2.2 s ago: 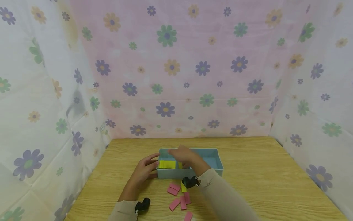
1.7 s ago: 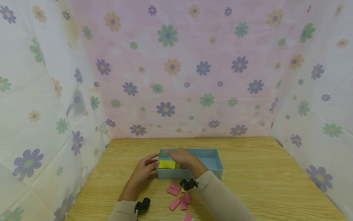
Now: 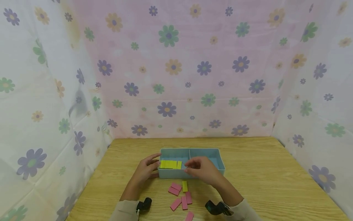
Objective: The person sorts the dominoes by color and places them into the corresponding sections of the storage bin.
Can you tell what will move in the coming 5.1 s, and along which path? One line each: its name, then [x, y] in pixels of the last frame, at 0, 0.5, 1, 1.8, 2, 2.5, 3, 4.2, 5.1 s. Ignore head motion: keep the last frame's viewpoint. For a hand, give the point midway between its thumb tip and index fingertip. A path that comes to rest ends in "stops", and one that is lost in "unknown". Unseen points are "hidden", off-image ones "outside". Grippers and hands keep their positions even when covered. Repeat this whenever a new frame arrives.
yellow domino: [185, 186] [185, 186] [185, 186] [188, 186] [190, 187] [197, 188] [196, 188] [196, 188] [194, 184]
right hand: [187, 169] [196, 179] [193, 186] [192, 187] [194, 187] [201, 187] [198, 190] [197, 188] [196, 184]

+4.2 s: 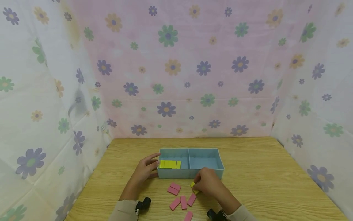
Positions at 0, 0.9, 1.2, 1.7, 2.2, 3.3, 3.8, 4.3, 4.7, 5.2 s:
yellow domino: [195, 187] [193, 184] [192, 179] [189, 171] [187, 163] [184, 157] [183, 159] [182, 161] [182, 161] [183, 165]
right hand: [197, 188] [195, 184] [195, 180] [191, 170] [189, 163] [187, 157] [186, 160] [186, 162] [188, 161] [189, 159]

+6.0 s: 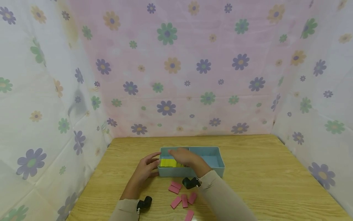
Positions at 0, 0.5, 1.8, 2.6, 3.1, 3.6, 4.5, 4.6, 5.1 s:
right hand: [173, 152] [174, 152] [178, 146] [220, 144] [218, 151] [217, 155] stops

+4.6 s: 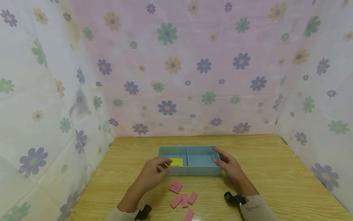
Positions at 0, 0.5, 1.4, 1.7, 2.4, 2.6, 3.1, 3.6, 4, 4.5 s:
pink domino: [177, 184] [177, 184] [177, 185] [177, 186] [177, 184] [179, 180] [183, 171] [188, 161] [192, 156] [201, 155]
left hand: [175, 167] [183, 184] [183, 188] [182, 187] [183, 184] [185, 181] [189, 169] [192, 159] [196, 154] [205, 153]

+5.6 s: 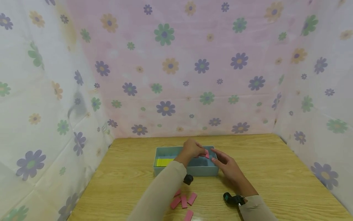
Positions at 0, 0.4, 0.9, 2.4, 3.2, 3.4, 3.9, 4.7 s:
pink domino: [207, 154] [209, 155] [210, 157] [211, 162] stops
left hand: [210, 153] [212, 153] [213, 154] [212, 150] [214, 150] [213, 149] [206, 144] [187, 144]

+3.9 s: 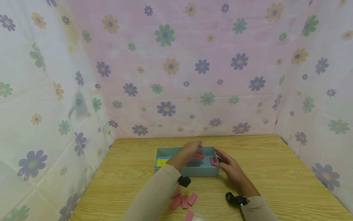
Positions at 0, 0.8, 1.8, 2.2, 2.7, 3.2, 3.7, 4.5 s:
left hand: [206, 144] [188, 144] [180, 178] [179, 188] [180, 193] [180, 194] [180, 193] [184, 187]

